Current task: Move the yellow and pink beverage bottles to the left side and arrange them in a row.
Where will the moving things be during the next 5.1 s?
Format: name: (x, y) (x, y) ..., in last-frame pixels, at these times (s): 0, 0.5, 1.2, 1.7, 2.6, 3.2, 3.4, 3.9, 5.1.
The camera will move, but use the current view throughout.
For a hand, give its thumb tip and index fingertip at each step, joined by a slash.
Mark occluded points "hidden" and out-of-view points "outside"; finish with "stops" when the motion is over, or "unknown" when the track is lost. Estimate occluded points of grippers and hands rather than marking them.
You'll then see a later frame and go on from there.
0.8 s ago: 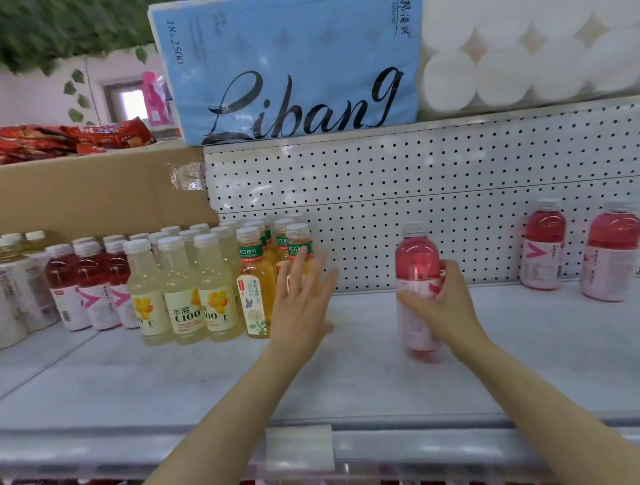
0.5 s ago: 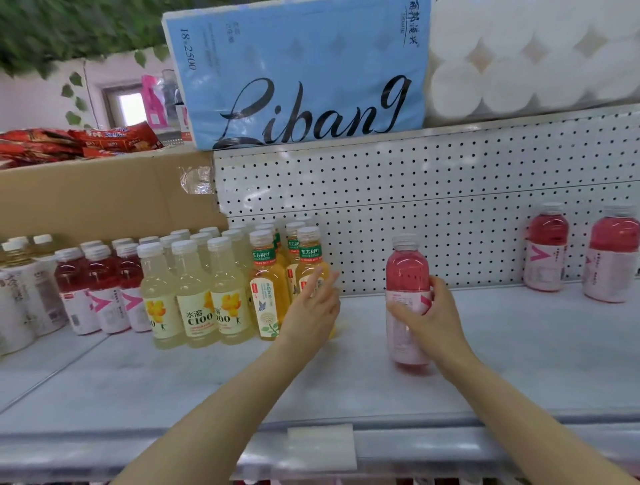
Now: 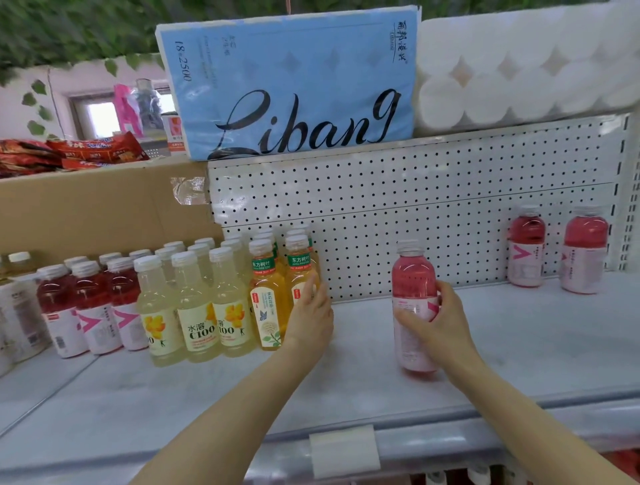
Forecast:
pink beverage bottle: (415, 308) (483, 315) outside outside (412, 346) (130, 426) (82, 440) outside (49, 327)
pink beverage bottle: (526, 247) (526, 247) (526, 247) (525, 244) (320, 316) (32, 433) outside outside (38, 327)
left hand: (323, 325)/(328, 296) (436, 312)/(420, 282) (524, 275)/(496, 266) (545, 255)/(509, 254) (357, 322)/(298, 285) (94, 420)/(20, 399) (19, 448)/outside outside (52, 362)/(45, 334)
right hand: (395, 312)/(416, 284) (460, 315)/(496, 287) (613, 290)/outside (617, 296)/outside (388, 344)/(422, 299) (117, 430)/(176, 348) (70, 440)/(136, 355) outside (50, 334)/(91, 310)

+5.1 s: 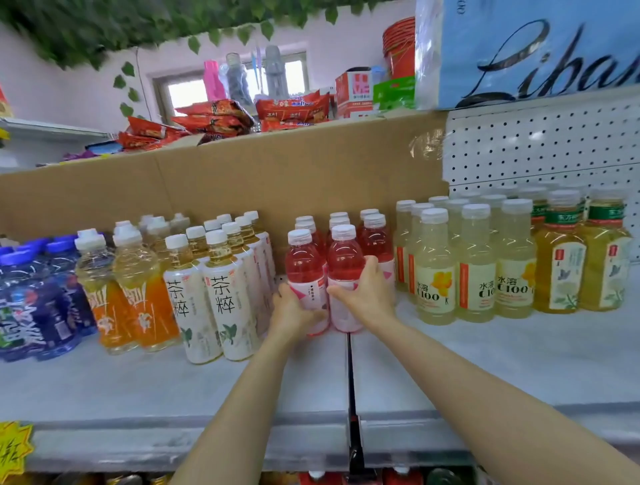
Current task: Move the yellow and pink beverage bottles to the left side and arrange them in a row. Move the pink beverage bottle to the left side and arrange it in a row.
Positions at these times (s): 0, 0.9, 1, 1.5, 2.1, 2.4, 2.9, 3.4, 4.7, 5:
pink beverage bottle: outside outside outside outside outside outside outside outside outside (553, 295)
left hand: (330, 316)/(294, 290) (386, 346)/(371, 318) (425, 347)/(411, 319) outside outside outside outside outside (557, 341)/(523, 309) (471, 341)/(443, 314)
right hand: (329, 288)/(358, 266) (474, 343)/(487, 317) (526, 352)/(538, 327) outside outside outside outside outside outside (539, 308)/(549, 255)

